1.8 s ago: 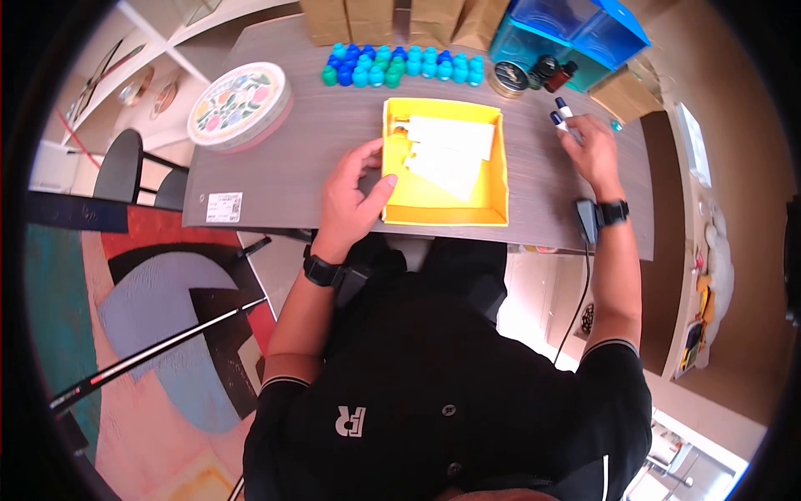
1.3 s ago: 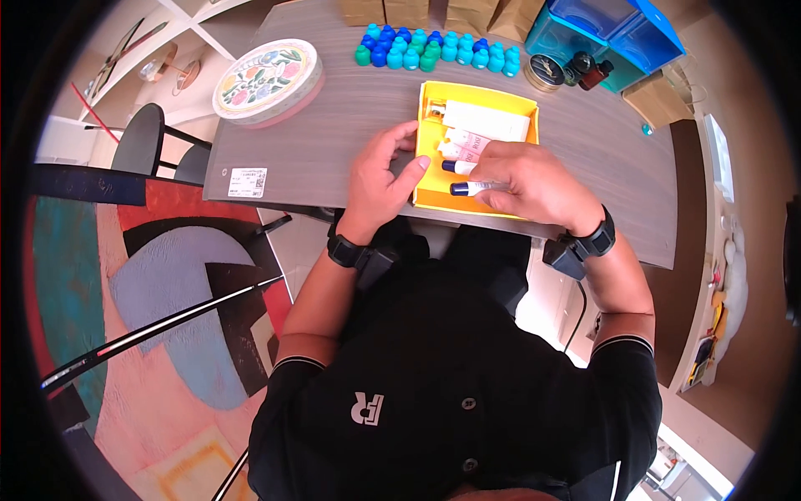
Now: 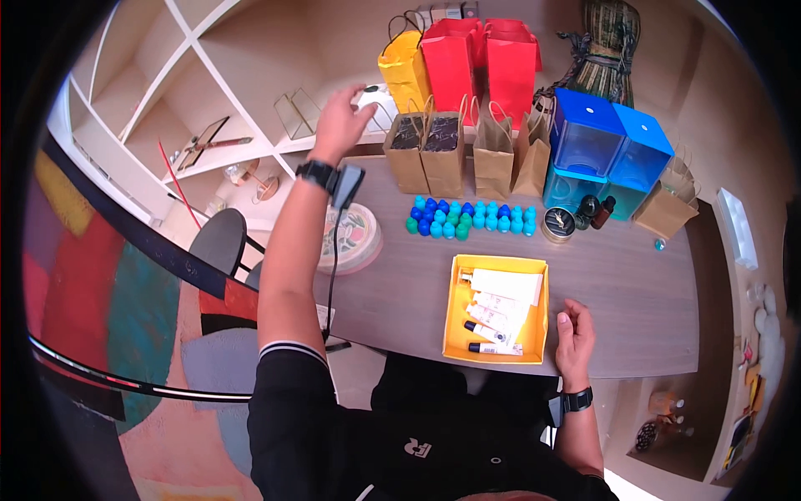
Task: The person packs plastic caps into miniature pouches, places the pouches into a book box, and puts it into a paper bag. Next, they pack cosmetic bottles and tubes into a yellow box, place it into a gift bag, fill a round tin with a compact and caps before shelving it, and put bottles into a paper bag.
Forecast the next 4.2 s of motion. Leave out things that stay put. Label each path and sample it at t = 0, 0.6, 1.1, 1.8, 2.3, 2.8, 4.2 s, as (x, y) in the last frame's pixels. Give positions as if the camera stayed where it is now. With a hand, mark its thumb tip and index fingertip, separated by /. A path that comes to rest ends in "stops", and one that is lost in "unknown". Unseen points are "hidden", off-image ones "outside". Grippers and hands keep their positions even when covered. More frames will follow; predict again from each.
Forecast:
yellow open box: (497, 309) (497, 309) (497, 309) (498, 306) (568, 337) (573, 344) (524, 336)
yellow L'Occitane gift bag: (404, 73) (409, 73) (375, 28) (355, 304) (396, 324) (400, 316) (430, 329)
left hand: (375, 107)/(364, 88) (390, 80)/(384, 67) (339, 23)/(328, 16) (266, 320)/(258, 304) (427, 368)/(435, 361) (466, 344)/(472, 324) (499, 350)/(499, 341)
right hand: (562, 315)/(566, 303) (561, 315)/(564, 312) (561, 316)/(563, 313) (544, 317)/(549, 300) (609, 355)/(611, 340) (604, 365)/(599, 375) (550, 364)/(568, 332)

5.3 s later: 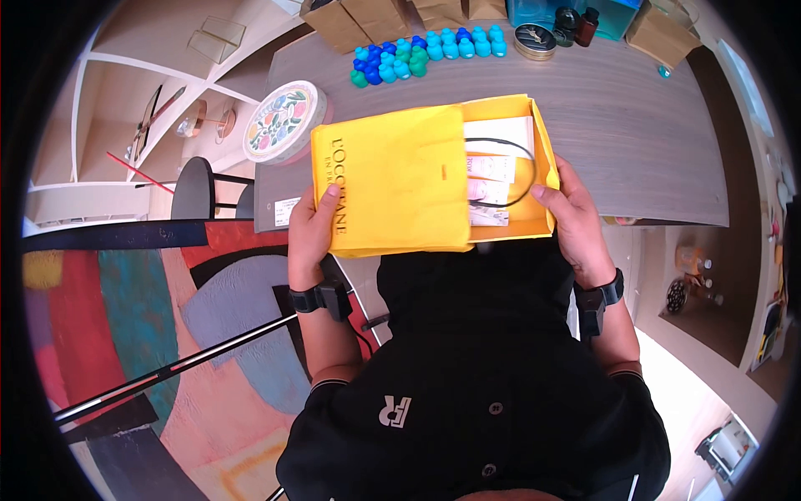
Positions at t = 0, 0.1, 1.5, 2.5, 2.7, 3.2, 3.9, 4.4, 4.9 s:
yellow open box: (503, 169) (510, 167) (486, 154) (482, 53) (489, 40) hidden hidden hidden hidden
yellow L'Occitane gift bag: (394, 180) (407, 177) (391, 165) (431, 97) (438, 82) (444, 30) outside outside hidden
left hand: (331, 184)/(339, 183) (340, 185)/(350, 182) (306, 178)/(305, 167) (352, 171)/(378, 137) (349, 157)/(376, 120) (359, 106)/(380, 68) (356, 60)/(366, 20) (290, 59)/(350, 14) (420, 74)/(463, 105)
right hand: (536, 184)/(537, 153) (531, 183)/(529, 152) (505, 177)/(507, 141) (685, 95)/(682, 41) (619, 58)/(557, 31) outside outside outside unknown

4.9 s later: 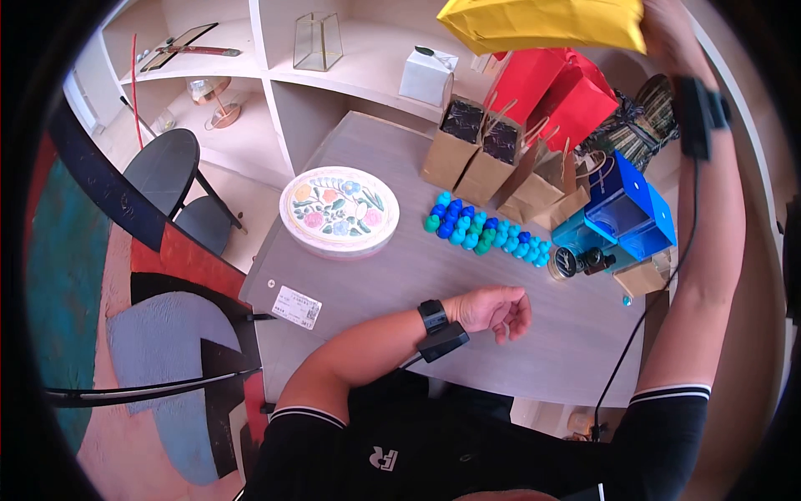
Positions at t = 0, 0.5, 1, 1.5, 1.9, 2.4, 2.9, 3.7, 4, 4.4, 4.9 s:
yellow L'Occitane gift bag: (544, 23) (495, 27) (475, 61) (476, 61) (479, 76) stops
floral oval tin lid: (339, 207) (339, 207) (339, 207) (339, 207) (339, 207) (339, 207) (344, 209) (437, 292) (477, 321) (486, 328) (489, 330)
pink oval tin base: (339, 252) (339, 252) (339, 252) (339, 252) (339, 252) (339, 252) (337, 244) (420, 329) (457, 357) hidden hidden
left hand: (516, 284)/(526, 320) (527, 308)/(516, 328) (528, 316)/(520, 331) (527, 321)/(521, 333) (523, 325)/(516, 336) (523, 329)/(519, 335) (308, 190)/(291, 173) (415, 311)/(384, 277) (473, 375)/(460, 312) (476, 381)/(470, 318) (478, 375)/(474, 320)
right hand: outside outside (484, 11)/(493, 12) outside/(509, 6) (577, 24)/(591, 31) (600, 251)/(588, 257) (534, 293)/(528, 298) (518, 301)/(513, 308) (531, 312)/(525, 322) (544, 316)/(532, 326) (550, 319)/(536, 327)

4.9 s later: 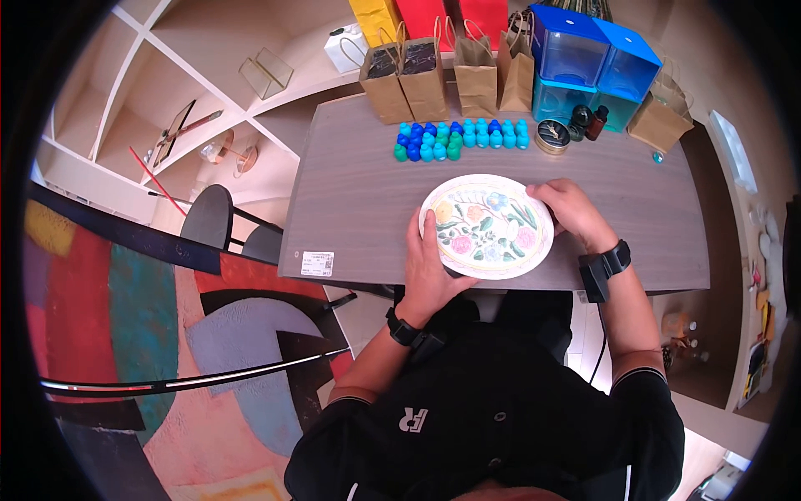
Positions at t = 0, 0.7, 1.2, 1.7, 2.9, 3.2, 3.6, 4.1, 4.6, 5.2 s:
floral oval tin lid: (487, 225) (480, 221) (482, 223) (483, 225) (496, 306) (495, 312) (506, 310) (524, 286) (493, 224) (353, 197)
pink oval tin base: hidden hidden hidden hidden (431, 305) (431, 310) (442, 297) (480, 234) (483, 219) (483, 219)
left hand: (480, 272)/(426, 210) (479, 273)/(424, 213) (478, 268)/(428, 213) (478, 269)/(432, 213) (447, 253)/(483, 244) (453, 253)/(483, 249) (448, 248)/(482, 246) (448, 218)/(457, 196) (408, 187)/(429, 180) (322, 225)/(314, 206)
right hand: (530, 187)/(530, 205) (537, 194)/(532, 207) (543, 194)/(536, 208) (541, 198)/(537, 211) (498, 253)/(513, 252) (477, 252)/(504, 255) (501, 260)/(521, 252) (560, 254)/(560, 247) (548, 275)/(552, 261) (520, 188)/(520, 162)

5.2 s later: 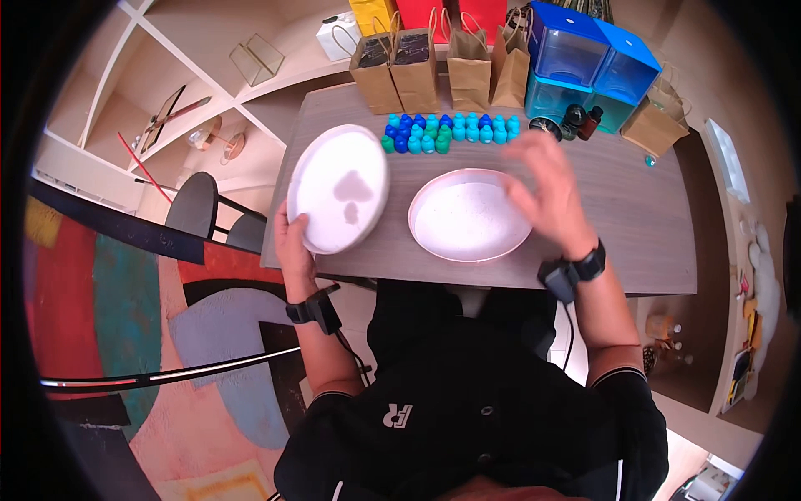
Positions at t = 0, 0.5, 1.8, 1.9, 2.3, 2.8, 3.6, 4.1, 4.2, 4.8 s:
black and gold round compact: (544, 128) (544, 128) (492, 209) (496, 207) (506, 194) stops
green plastic cap: (442, 145) (442, 145) (442, 145) (442, 145) (442, 145) (442, 145) (444, 143) (489, 173) stops
left hand: (306, 216)/(299, 196) (303, 214)/(282, 207) (438, 258)/(422, 223) (438, 257)/(422, 223) (439, 250)/(425, 212) (402, 167)/(397, 146) (443, 142)/(445, 132) (488, 174)/(495, 166) (490, 173)/(496, 165) (427, 145)/(431, 134)
right hand: (510, 185)/(511, 159) (545, 173)/(547, 142) (493, 225)/(474, 196) (499, 223)/(480, 195) (500, 187)/(494, 169) (544, 133)/(543, 142) (542, 137)/(538, 139) stops

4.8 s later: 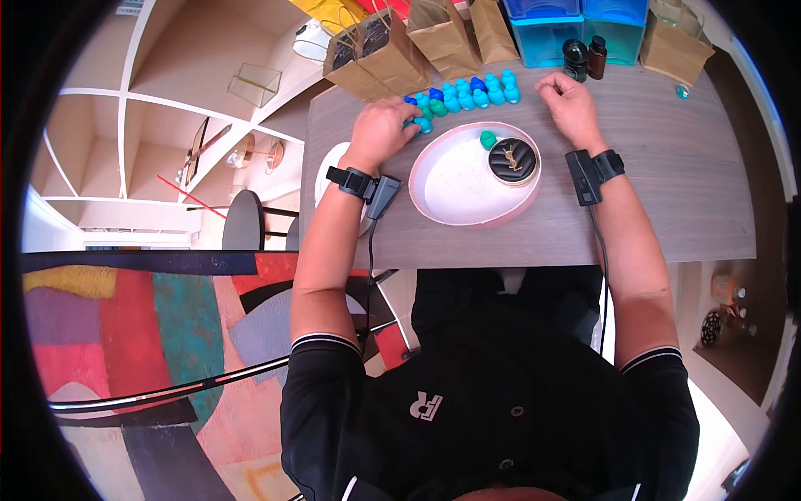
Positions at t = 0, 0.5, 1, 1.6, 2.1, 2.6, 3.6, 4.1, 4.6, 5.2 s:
turquoise plastic cap: (424, 125) (421, 121) (472, 143) stops
turquoise plastic cap: (411, 130) (411, 130) (411, 130) (411, 130) (409, 130) (474, 151) (479, 155) stops
green plastic cap: (385, 133) (385, 133) (385, 133) (385, 133) hidden hidden (384, 133) (390, 127) (458, 149) (457, 149)
left hand: (416, 128)/(417, 116) (415, 126)/(413, 117) (465, 147)/(470, 136) (387, 127)/(387, 112) (400, 133)/(398, 125) (460, 152)/(461, 142) (380, 143)/(379, 124) (384, 136)/(381, 124) (451, 154)/(456, 144) (383, 128)/(382, 118)

